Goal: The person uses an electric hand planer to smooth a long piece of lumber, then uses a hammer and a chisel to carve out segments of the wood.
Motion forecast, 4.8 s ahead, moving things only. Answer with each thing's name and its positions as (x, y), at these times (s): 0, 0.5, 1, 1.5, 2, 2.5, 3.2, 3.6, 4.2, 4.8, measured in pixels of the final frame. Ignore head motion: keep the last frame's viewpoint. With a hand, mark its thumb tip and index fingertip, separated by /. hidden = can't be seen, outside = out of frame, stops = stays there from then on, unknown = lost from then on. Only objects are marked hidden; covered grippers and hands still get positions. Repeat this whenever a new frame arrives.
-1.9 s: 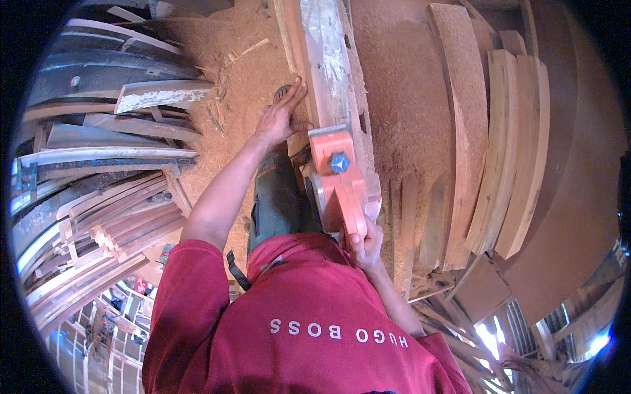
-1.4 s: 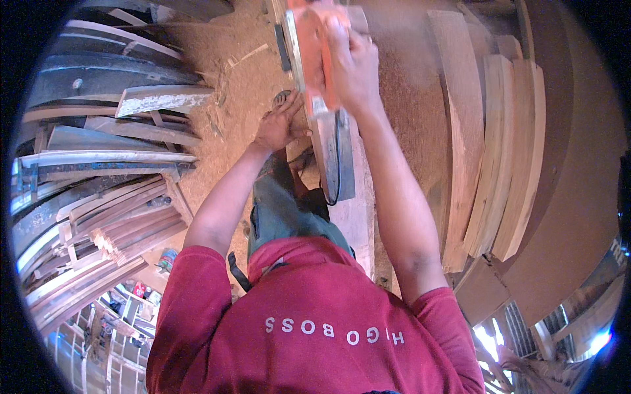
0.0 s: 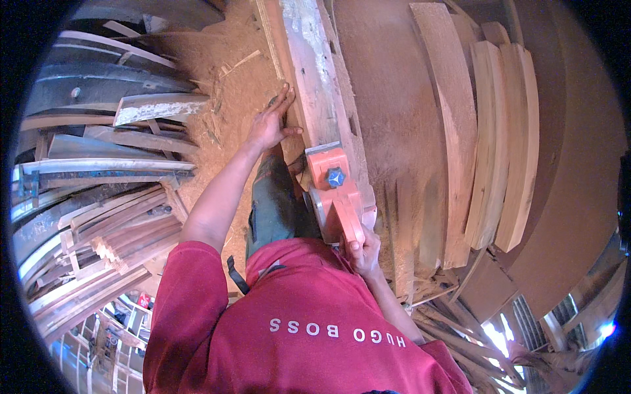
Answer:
orange electric hand planer: (339, 199) (311, 37) (335, 194) (302, 17) (337, 188) (302, 16) (332, 205) (322, 138) (308, 49) (329, 146)
right hand: (347, 237)/(342, 226) (316, 27)/(320, 30) (341, 233)/(340, 218) (310, 1)/(317, 7) (346, 226)/(340, 222) outside/(317, 12) (341, 250)/(340, 235) (327, 175)/(325, 174) (316, 19)/(310, 41) (339, 177)/(334, 182)

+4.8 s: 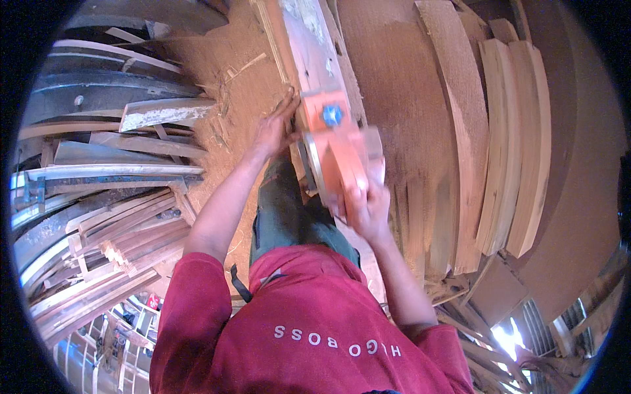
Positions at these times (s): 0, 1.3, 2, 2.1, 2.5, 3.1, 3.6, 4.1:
orange electric hand planer: (339, 153) (309, 52) (349, 194) (351, 204) (307, 32) (341, 153) (313, 44) outside
right hand: (350, 186)/(345, 190) (322, 48)/(322, 66) (357, 231)/(354, 215) (362, 244)/(355, 230) (321, 23)/(319, 40) (356, 198)/(349, 190) (330, 49)/(328, 69) outside

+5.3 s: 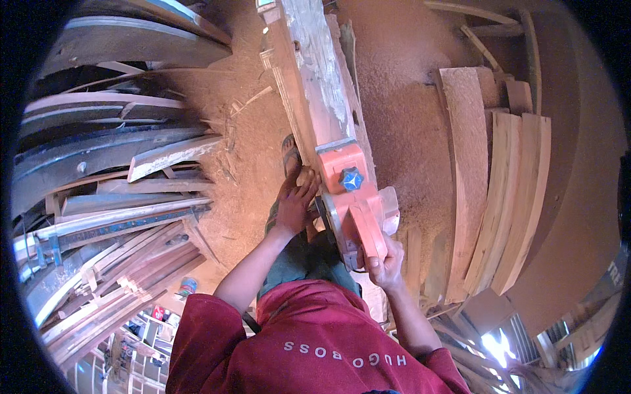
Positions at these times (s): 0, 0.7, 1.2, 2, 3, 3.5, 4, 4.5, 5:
orange electric hand planer: (358, 207) (341, 128) (297, 25) (363, 282) (308, 32) (363, 275) (342, 153) (302, 23) (360, 279)
right hand: (369, 259)/(361, 242) (353, 176)/(346, 171) outside/(313, 13) (369, 316)/(364, 304) outside (371, 308)/(363, 296) (352, 177)/(345, 180) outside (367, 312)/(363, 302)

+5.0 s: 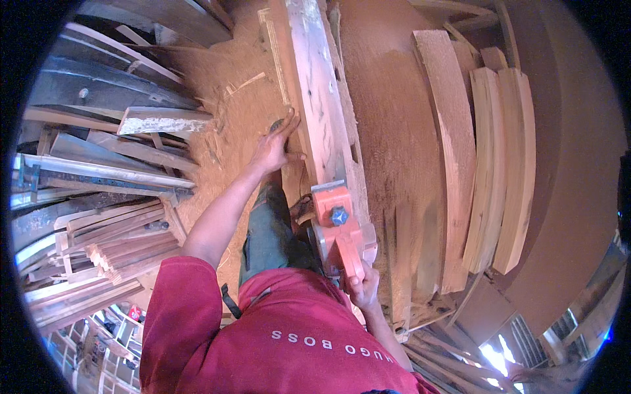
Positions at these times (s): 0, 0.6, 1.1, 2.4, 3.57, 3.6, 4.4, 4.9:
orange electric hand planer: (341, 234) (314, 71) outside (324, 70) (306, 26) (304, 17) (345, 182) (332, 90)
left hand: (300, 159)/(297, 116) (300, 167)/(296, 133) (302, 164)/(301, 122) (304, 160)/(302, 117) (303, 165)/(300, 126) stops
right hand: (350, 273)/(344, 267) (321, 86)/(318, 94) outside (343, 39)/(341, 53) (313, 19)/(314, 38) (312, 6)/(312, 27) (357, 218)/(349, 219) (345, 102)/(341, 112)

